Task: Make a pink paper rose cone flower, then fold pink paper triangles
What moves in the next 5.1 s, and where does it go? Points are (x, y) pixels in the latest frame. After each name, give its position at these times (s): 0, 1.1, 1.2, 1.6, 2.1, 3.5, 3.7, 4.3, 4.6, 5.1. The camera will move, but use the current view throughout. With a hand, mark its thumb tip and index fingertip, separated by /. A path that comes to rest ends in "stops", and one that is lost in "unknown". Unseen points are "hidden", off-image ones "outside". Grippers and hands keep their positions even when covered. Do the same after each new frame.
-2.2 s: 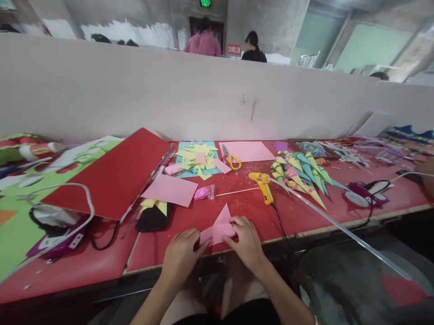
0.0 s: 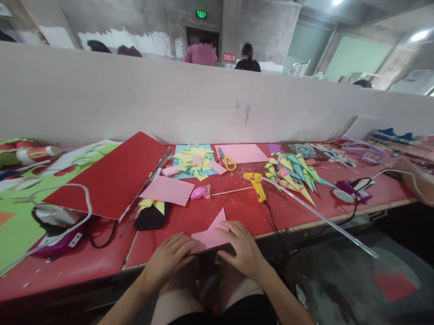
pink folded paper sheet: (213, 235) (209, 238) (212, 241) (217, 249) (215, 246) (207, 240) (209, 243) (213, 232) (210, 245) (227, 250)
left hand: (192, 252)/(198, 246) (192, 230)/(188, 241) (196, 229)/(193, 239) (192, 227)/(191, 237) (204, 231)/(200, 242) (203, 228)/(204, 236) (203, 231)/(203, 237) (179, 233)/(177, 243) (189, 227)/(191, 232) (215, 226)/(211, 237)
right hand: (221, 249)/(216, 231) (226, 222)/(219, 220) (216, 229)/(210, 232) (212, 229)/(212, 238) (218, 229)/(215, 236) (215, 233)/(214, 230) (213, 230)/(217, 237) (226, 218)/(229, 230) (222, 221)/(228, 231) (216, 225)/(214, 233)

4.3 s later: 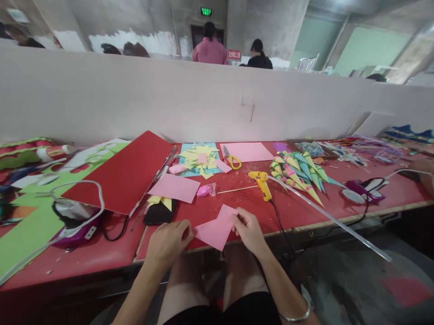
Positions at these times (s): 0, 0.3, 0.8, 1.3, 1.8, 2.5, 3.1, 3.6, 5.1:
pink folded paper sheet: (218, 228) (215, 241) (232, 246) (220, 235) (223, 227) (216, 207) (215, 231) (211, 234) (219, 231)
left hand: (185, 229)/(183, 238) (195, 223)/(196, 228) (220, 222)/(216, 233) (201, 216)/(195, 230) (204, 213)/(205, 220) (197, 210)/(203, 200) (229, 246)/(215, 197) (225, 241)/(212, 200) (216, 205)/(211, 218)
right hand: (230, 215)/(233, 226) (227, 218)/(233, 228) (221, 221)/(218, 229) (236, 226)/(237, 231) (222, 230)/(225, 204) (213, 222)/(221, 203) (211, 242)/(212, 213) (221, 228)/(220, 226) (226, 208)/(226, 222)

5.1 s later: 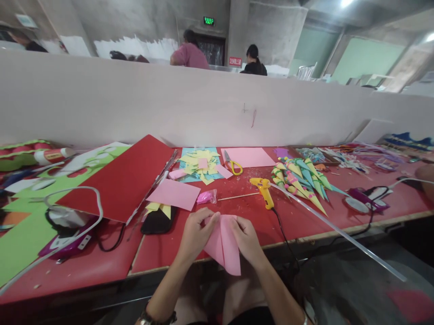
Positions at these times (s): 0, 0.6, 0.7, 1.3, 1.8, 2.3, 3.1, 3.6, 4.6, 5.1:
pink folded paper sheet: (221, 242) (220, 236) (218, 234) (212, 232) (207, 233) (208, 214) (216, 212) (215, 217) (227, 218) (228, 228)
pink rectangular paper strip: hidden hidden (231, 234) (227, 222) (231, 223) (239, 217) (204, 166) (207, 184) stops
left hand: (218, 214)/(213, 228) (216, 213)/(211, 226) (215, 214)/(209, 227) (206, 215)/(204, 224) (202, 223)/(197, 232) (197, 219)/(195, 207) (206, 171)/(202, 173) (202, 195)/(205, 185) (223, 226)/(230, 217) (217, 241)/(232, 231)
right hand: (228, 217)/(228, 231) (230, 216)/(230, 230) (231, 216)/(232, 229) (229, 221)/(235, 236) (234, 220)/(244, 234) (242, 216)/(243, 227) (224, 226)/(226, 205) (223, 233)/(225, 206) (232, 222)/(227, 226) (241, 233)/(231, 228)

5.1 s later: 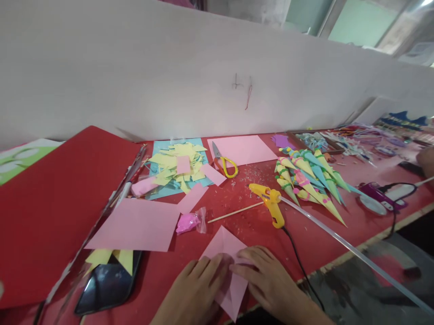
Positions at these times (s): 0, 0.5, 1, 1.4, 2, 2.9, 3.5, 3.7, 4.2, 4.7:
pink folded paper sheet: (227, 266) (224, 248) (224, 249) (224, 249) (224, 249) (225, 250) (221, 249) (225, 246) stops
right hand: (247, 276)/(231, 271) (244, 262)/(239, 269) (237, 242)/(241, 256) (240, 238)/(240, 252) (240, 240)/(241, 252) (238, 241)/(239, 251) (236, 251)/(229, 248) (221, 271)/(213, 267) (252, 270)/(243, 252) (262, 263)/(251, 249)

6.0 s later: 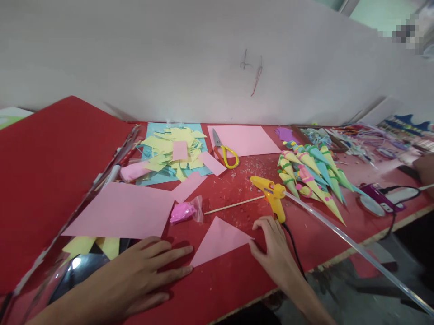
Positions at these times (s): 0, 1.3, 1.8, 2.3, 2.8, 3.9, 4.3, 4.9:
pink folded paper sheet: (220, 241) (217, 240) (212, 248) (199, 237) (195, 194) (190, 197) (192, 200) (194, 210)
left hand: (171, 292)/(200, 270) (207, 251)/(210, 227) (183, 243)/(197, 247) (163, 247)/(174, 252) (170, 207)/(164, 210) (190, 212)/(191, 222) (188, 213)/(183, 224) (193, 227)/(193, 222)
right hand: (257, 238)/(254, 231) (224, 254)/(228, 226) (244, 263)/(219, 239) (227, 237)/(213, 239) (215, 199)/(222, 208) (197, 209)/(196, 208) (196, 215)/(191, 212) (193, 224)/(189, 225)

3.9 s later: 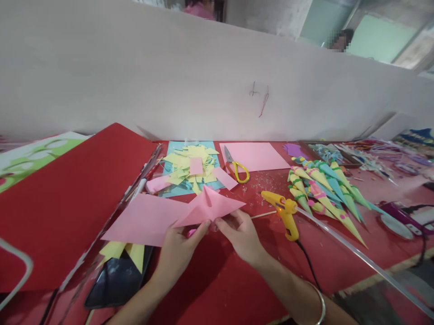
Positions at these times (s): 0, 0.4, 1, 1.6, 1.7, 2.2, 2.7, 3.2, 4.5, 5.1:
pink folded paper sheet: (209, 208) (210, 211) (212, 220) (209, 222) (207, 223) (207, 223) (208, 226) (211, 234) (212, 228) (211, 227)
left hand: (210, 221)/(209, 231) (207, 223)/(202, 233) (211, 236)/(211, 232) (210, 223)/(212, 223) (211, 224)/(214, 227) (212, 223)/(215, 229) (212, 228)/(209, 238) (213, 233)/(202, 249) (210, 227)/(197, 244) (208, 228)/(196, 240)
right hand: (215, 219)/(214, 219) (214, 225)/(209, 222) (211, 233)/(208, 234) (214, 228)/(210, 225) (219, 220)/(220, 224) (219, 220)/(217, 221) (216, 225)/(218, 235) (214, 230)/(224, 241) (213, 224)/(219, 248) (216, 224)/(225, 237)

